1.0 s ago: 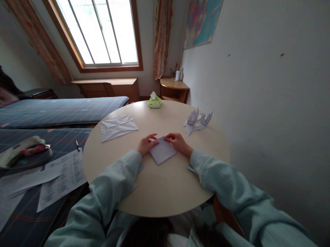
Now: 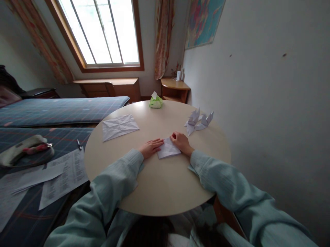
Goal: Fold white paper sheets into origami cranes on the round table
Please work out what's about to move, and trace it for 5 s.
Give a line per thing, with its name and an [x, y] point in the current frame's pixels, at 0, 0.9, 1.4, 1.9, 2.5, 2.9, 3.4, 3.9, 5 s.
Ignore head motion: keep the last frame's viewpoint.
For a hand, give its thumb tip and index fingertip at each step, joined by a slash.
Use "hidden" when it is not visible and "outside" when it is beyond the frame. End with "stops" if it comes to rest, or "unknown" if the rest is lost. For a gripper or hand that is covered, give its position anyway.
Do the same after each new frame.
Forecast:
folded white origami paper: [168, 148] [166, 148] [163, 142] [162, 138] [157, 141] [163, 145] [160, 148] stops
left hand: [161, 149]/[166, 143] [160, 151]/[162, 141] [160, 153]/[158, 135] [153, 135]/[156, 137] [141, 136]/[141, 124] [158, 146]/[161, 143] [158, 144]/[160, 143] [158, 144]/[158, 144] [156, 145]/[162, 144]
right hand: [171, 136]/[172, 138] [172, 137]/[172, 138] [172, 134]/[173, 134] [171, 135]/[175, 135] [173, 142]/[169, 141] [173, 136]/[173, 131] [168, 143]/[166, 144] [167, 151]/[164, 153] [165, 153]/[160, 146]

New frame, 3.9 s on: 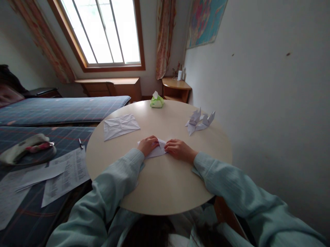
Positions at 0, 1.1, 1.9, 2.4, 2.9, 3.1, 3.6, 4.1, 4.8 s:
folded white origami paper: [160, 148] [160, 150] [159, 149] [155, 147] [162, 139] [161, 141] [164, 146] [165, 146] [160, 149]
left hand: [159, 143]/[159, 144] [157, 145]/[163, 144] [161, 146]/[161, 140] [155, 138]/[154, 139] [155, 135]/[156, 135] [154, 140]/[157, 142] [156, 146]/[162, 144] [157, 146]/[163, 144] [157, 146]/[160, 144]
right hand: [168, 151]/[165, 153] [166, 153]/[161, 146] [184, 155]/[178, 150] [168, 135]/[169, 130] [173, 133]/[170, 133] [172, 143]/[169, 146] [171, 139]/[172, 131] [170, 141]/[171, 129] [170, 150]/[167, 154]

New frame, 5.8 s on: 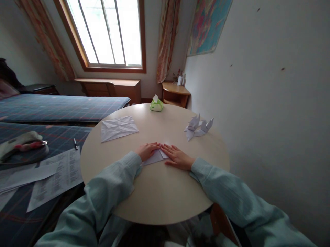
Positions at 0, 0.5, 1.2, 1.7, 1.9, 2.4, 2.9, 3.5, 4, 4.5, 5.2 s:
folded white origami paper: [158, 156] [159, 155] [160, 152] [160, 151] [161, 145] [157, 135] [158, 140] [159, 143] [154, 143] [159, 138] [158, 139]
left hand: [154, 151]/[162, 148] [154, 151]/[162, 148] [162, 161]/[164, 147] [154, 151]/[162, 145] [152, 145]/[158, 139] [153, 139]/[154, 129] [152, 138]/[152, 144] [153, 140]/[152, 145] [149, 139]/[149, 141] [158, 140]/[160, 136] [159, 145]/[161, 142]
right hand: [165, 163]/[160, 149] [181, 168]/[176, 155] [164, 147]/[160, 145] [165, 146]/[160, 147] [171, 140]/[163, 140] [155, 143]/[153, 139] [164, 139]/[163, 142] [163, 140]/[162, 142] [159, 142]/[156, 140] [165, 137]/[162, 136] [165, 140]/[161, 139]

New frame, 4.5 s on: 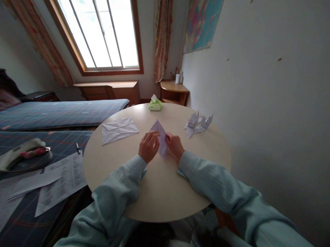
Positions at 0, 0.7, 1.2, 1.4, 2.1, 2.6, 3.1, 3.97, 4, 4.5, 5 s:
folded white origami paper: [160, 137] [159, 138] [158, 143] [157, 143] [159, 142] [161, 145] [160, 148] [156, 151] [156, 151] [162, 150] [160, 150]
left hand: [158, 140]/[160, 135] [160, 144]/[161, 141] [153, 141]/[152, 139] [150, 140]/[153, 139] [149, 143]/[156, 135] [153, 150]/[156, 141] [153, 147]/[155, 144] [152, 135]/[152, 138] [152, 135]/[152, 138] [158, 147]/[163, 142] [164, 159]/[161, 140]
right hand: [165, 136]/[162, 135] [165, 139]/[162, 138] [164, 139]/[160, 140] [164, 139]/[161, 142] [168, 138]/[163, 136] [169, 137]/[164, 142] [166, 146]/[165, 145] [162, 145]/[163, 140] [162, 145]/[163, 140] [167, 145]/[163, 142] [161, 154]/[159, 141]

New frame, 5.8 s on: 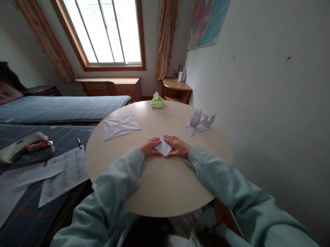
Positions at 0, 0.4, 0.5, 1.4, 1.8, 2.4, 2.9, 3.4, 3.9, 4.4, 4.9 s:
folded white origami paper: [163, 146] [163, 146] [163, 146] [162, 147] [163, 144] [162, 139] [159, 140] [162, 139] [159, 139] [161, 138] [161, 141]
left hand: [162, 155]/[163, 141] [161, 149]/[163, 142] [160, 147]/[163, 141] [156, 142]/[160, 140] [157, 141]/[162, 133] [164, 150]/[166, 152] [164, 146]/[166, 142] [166, 147]/[167, 140] [167, 150]/[169, 141] [167, 150]/[169, 140] [161, 147]/[163, 146]
right hand: [166, 157]/[162, 139] [165, 154]/[162, 139] [165, 152]/[162, 139] [169, 143]/[163, 140] [170, 141]/[166, 138] [172, 140]/[168, 138] [170, 143]/[167, 141] [173, 137]/[171, 136] [166, 150]/[163, 149] [168, 143]/[166, 140] [171, 144]/[168, 145]

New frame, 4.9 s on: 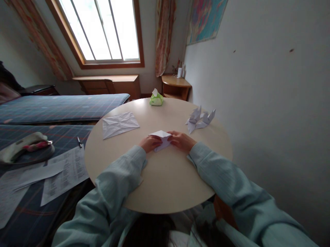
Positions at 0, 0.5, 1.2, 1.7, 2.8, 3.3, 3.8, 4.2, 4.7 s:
left hand: [161, 144]/[164, 143] [159, 146]/[162, 145] [159, 147]/[160, 147] [162, 147]/[167, 141] [162, 148]/[164, 147] [161, 148]/[163, 148] [161, 148]/[165, 143] [159, 152]/[164, 152] [165, 146]/[168, 146]
right hand: [172, 141]/[168, 142] [165, 137]/[164, 136] [167, 138]/[165, 136] [172, 135]/[170, 137] [165, 135]/[166, 133] [165, 136]/[164, 134] [165, 135]/[165, 135] [165, 136]/[164, 134] [170, 132]/[170, 129]

